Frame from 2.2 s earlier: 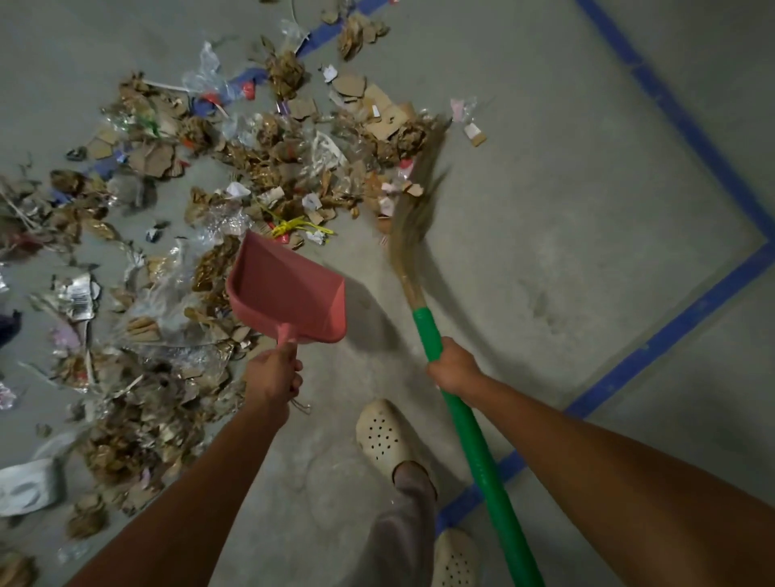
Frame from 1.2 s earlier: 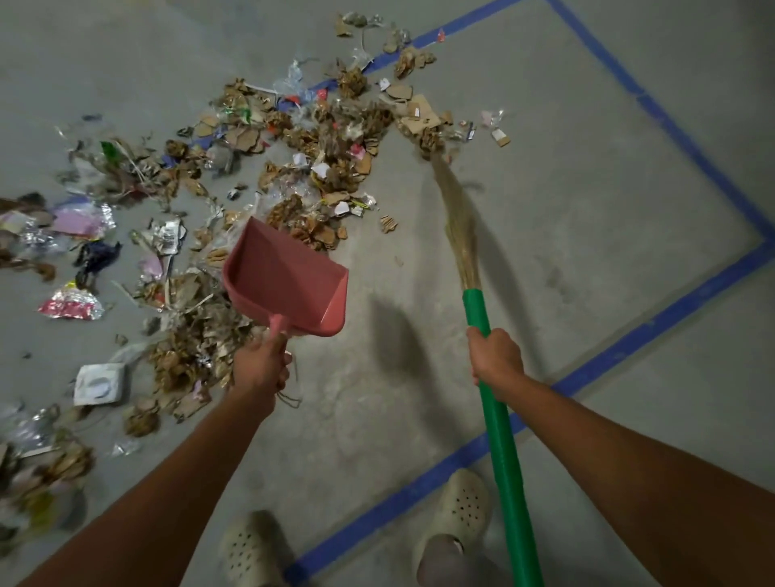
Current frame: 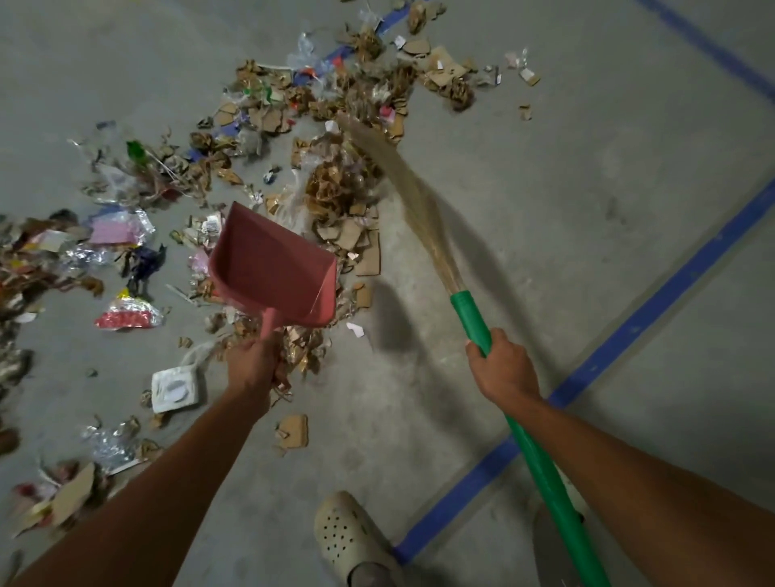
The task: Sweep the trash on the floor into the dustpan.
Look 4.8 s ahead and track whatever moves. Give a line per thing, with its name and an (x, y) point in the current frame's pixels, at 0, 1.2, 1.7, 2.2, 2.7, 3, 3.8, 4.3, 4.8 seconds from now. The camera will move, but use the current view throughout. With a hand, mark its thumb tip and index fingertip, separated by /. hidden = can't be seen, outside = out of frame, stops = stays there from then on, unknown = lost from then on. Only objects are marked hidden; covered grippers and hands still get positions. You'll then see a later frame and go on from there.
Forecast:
pink plastic dustpan: (274, 271) (520, 90) (478, 67) (429, 75) (404, 113) (401, 132) (335, 184) (320, 185) (369, 147)
grass broom with green handle: (471, 318) (696, 143) (613, 126) (529, 106) (500, 59) (516, 28) (449, 146) (428, 132) (518, 112)
pile of cardboard and plastic scraps: (260, 200) (282, 177) (282, 177) (343, 88) (337, 85) (335, 98) (294, 115) (276, 98) (239, 242)
left hand: (278, 335)/(278, 345) (523, 116)/(510, 151) (480, 87)/(471, 118) (437, 97)/(443, 118) (440, 143)/(444, 149) (439, 164)/(443, 166) (361, 219)/(370, 224) (355, 225)/(362, 227) (400, 184)/(409, 185)
right hand: (472, 343)/(489, 348) (692, 161)/(706, 177) (606, 132)/(615, 147) (535, 111)/(542, 119) (513, 64)/(517, 68) (525, 35)/(535, 47) (449, 153)/(464, 161) (436, 139)/(449, 138) (522, 120)/(535, 128)

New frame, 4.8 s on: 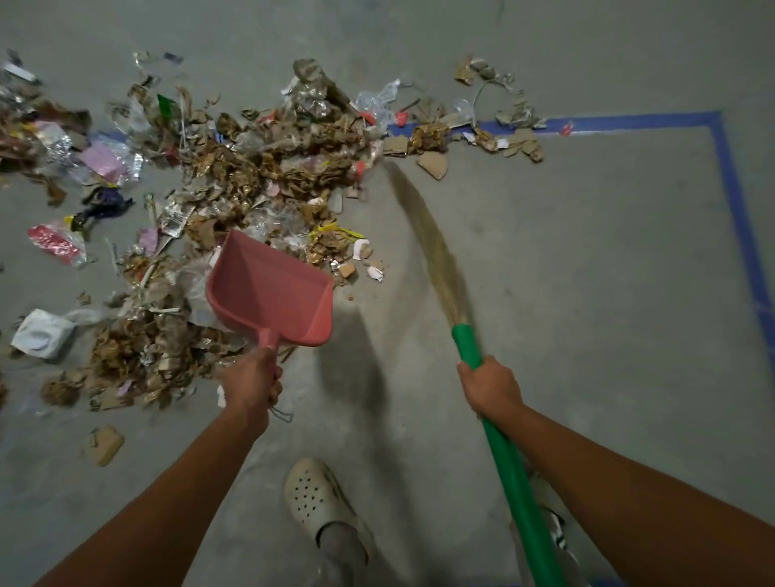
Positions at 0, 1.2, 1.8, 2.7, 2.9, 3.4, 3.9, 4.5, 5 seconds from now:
pink plastic dustpan: (270, 294) (476, 164) (486, 109) (436, 150) (415, 173) (320, 211) (354, 218) (488, 171) (400, 237)
grass broom with green handle: (469, 347) (665, 197) (660, 149) (565, 169) (534, 174) (449, 213) (504, 187) (658, 198) (549, 219)
pile of cardboard and plastic scraps: (218, 224) (218, 224) (218, 224) (332, 148) (316, 157) (252, 166) (278, 155) (240, 218) (240, 218)
left hand: (272, 351)/(276, 360) (463, 201)/(474, 222) (470, 146)/(486, 163) (463, 211)/(461, 213) (445, 227)/(443, 231) (350, 254)/(354, 267) (380, 268)/(384, 277) (504, 213)/(509, 228) (429, 281)/(437, 291)
right hand: (460, 362)/(476, 374) (663, 217)/(677, 234) (654, 160)/(668, 179) (565, 175)/(576, 184) (534, 183)/(545, 188) (452, 224)/(464, 225) (513, 196)/(519, 192) (653, 208)/(669, 219) (547, 231)/(562, 236)

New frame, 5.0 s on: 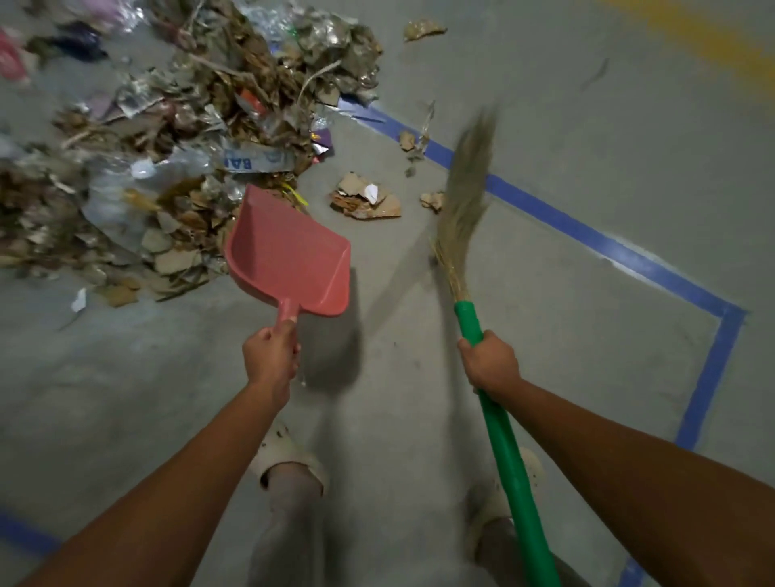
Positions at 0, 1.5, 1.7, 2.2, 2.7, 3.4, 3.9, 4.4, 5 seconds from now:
pink plastic dustpan: (289, 258) (132, 178) (150, 138) (224, 41) (246, 38) (114, 73) (71, 120) (112, 118) (25, 101)
grass broom with green handle: (470, 327) (325, 241) (370, 191) (464, 111) (482, 99) (303, 116) (304, 110) (403, 120) (238, 133)
pile of cardboard and plastic scraps: (188, 139) (133, 94) (138, 80) (152, 33) (152, 33) (106, 31) (72, 29) (75, 26) outside
left hand: (293, 320)/(292, 335) (146, 235)/(157, 269) (170, 188)/(182, 228) (252, 104)/(263, 135) (258, 85)/(262, 123) (138, 118)/(153, 160) (115, 170)/(142, 215) (145, 166)/(164, 199) (65, 169)/(72, 179)
right hand: (458, 337)/(473, 351) (334, 280)/(350, 265) (377, 229)/(394, 215) (464, 123)/(485, 142) (470, 86)/(483, 135) (299, 117)/(323, 141) (307, 117)/(335, 129) (398, 127)/(413, 154) (234, 140)/(260, 154)

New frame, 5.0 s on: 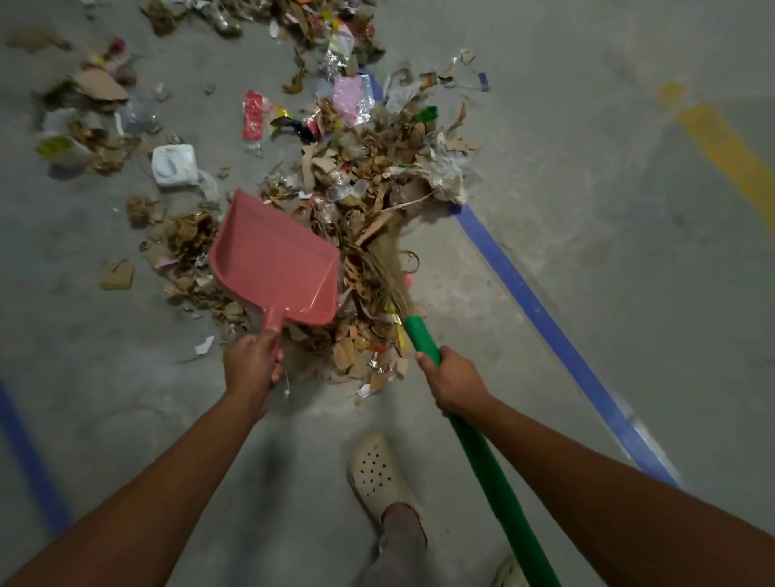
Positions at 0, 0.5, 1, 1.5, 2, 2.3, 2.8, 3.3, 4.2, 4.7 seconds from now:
pink plastic dustpan: (275, 264) (265, 248) (347, 222) (357, 215) (270, 280) (208, 296) (213, 270) (257, 276) (399, 163) (393, 85)
grass broom with green handle: (423, 340) (456, 301) (557, 239) (554, 228) (420, 259) (384, 279) (409, 256) (443, 313) (589, 204) (594, 88)
pile of cardboard and plastic scraps: (315, 212) (327, 188) (350, 162) (350, 162) (290, 225) (256, 236) (256, 223) (281, 225) (297, 184) (297, 184)
left hand: (275, 330)/(276, 342) (278, 319)/(282, 331) (359, 280)/(371, 296) (371, 259)/(383, 281) (295, 331)/(308, 346) (229, 363)/(240, 380) (222, 331)/(233, 355) (274, 331)/(291, 349) (416, 213)/(428, 229) (409, 145)/(424, 161)
right hand: (418, 350)/(432, 364) (457, 316)/(473, 321) (563, 262)/(581, 263) (551, 234)/(566, 254) (418, 266)/(438, 277) (382, 288)/(400, 295) (410, 267)/(426, 277) (446, 323)/(463, 329) (591, 211)/(610, 224) (601, 96)/(618, 109)

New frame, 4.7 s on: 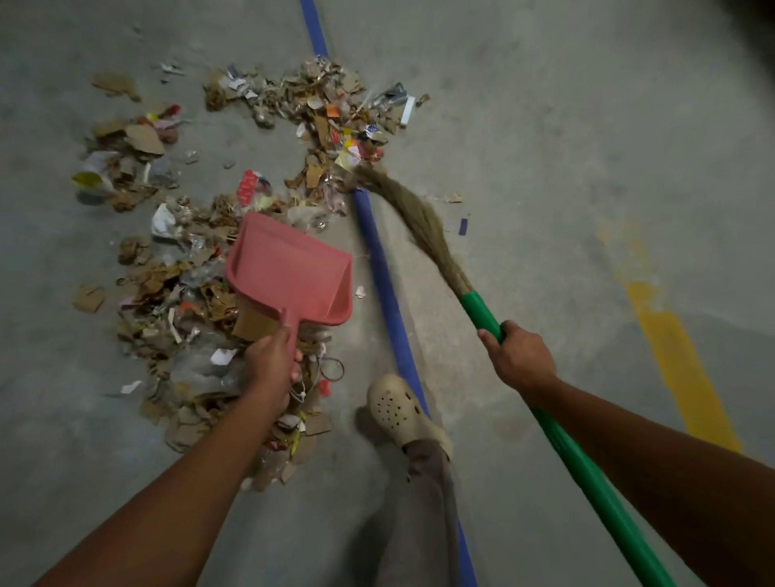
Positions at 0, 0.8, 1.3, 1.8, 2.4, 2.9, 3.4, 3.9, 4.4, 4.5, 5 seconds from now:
pink plastic dustpan: (291, 272) (268, 208) (205, 221) (240, 197) (302, 148) (314, 156) (261, 192) (234, 214) (272, 290) (268, 293) (303, 293)
grass broom with green handle: (482, 316) (428, 256) (337, 227) (390, 176) (495, 125) (435, 131) (391, 187) (427, 199) (433, 272) (423, 274) (526, 281)
pile of cardboard and plastic scraps: (230, 290) (224, 262) (216, 284) (204, 276) (204, 276) (213, 271) (195, 263) (206, 257) (206, 257) (209, 258) (233, 243)
left hand: (287, 325)/(296, 342) (269, 250)/(279, 262) (218, 266)/(231, 267) (251, 240)/(265, 249) (319, 188)/(327, 195) (339, 195)/(349, 197) (288, 240)/(301, 242) (259, 273)/(273, 273) (294, 336)/(308, 343) (291, 340)/(304, 347) (318, 342)/(329, 350)
right hand: (483, 328)/(499, 342) (422, 262)/(438, 273) (338, 231)/(356, 238) (395, 184)/(411, 192) (490, 128)/(501, 145) (435, 135)/(447, 140) (400, 188)/(410, 187) (432, 209)/(448, 215) (432, 278)/(448, 284) (426, 280)/(442, 283) (520, 286)/(534, 303)

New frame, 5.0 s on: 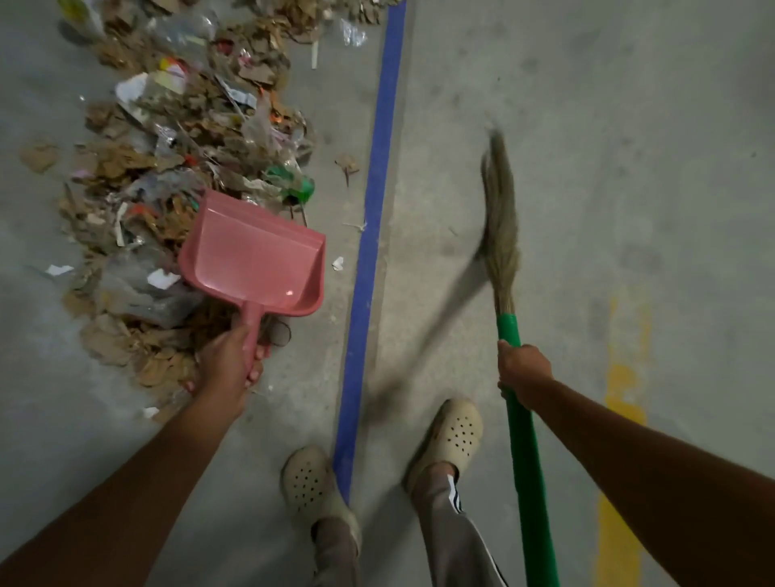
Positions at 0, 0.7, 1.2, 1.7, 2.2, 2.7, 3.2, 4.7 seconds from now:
pink plastic dustpan: (253, 258) (154, 277) (139, 219) (174, 60) outside outside outside (236, 74)
grass broom with green handle: (510, 336) (341, 342) (411, 291) (497, 155) outside outside outside (376, 42)
pile of cardboard and plastic scraps: (182, 169) (130, 174) (174, 152) (174, 152) (174, 152) (174, 152) (182, 154) (170, 179)
left hand: (250, 321)/(260, 334) (167, 354)/(168, 372) (167, 316)/(181, 340) (208, 168)/(226, 209) outside/(252, 34) outside (334, 40)/(344, 43) (273, 111)/(293, 120)
right hand: (500, 341)/(508, 363) (339, 358)/(353, 370) (409, 316)/(433, 327) (502, 184)/(527, 196) outside/(500, 1) outside outside/(429, 0) (380, 42)/(399, 52)

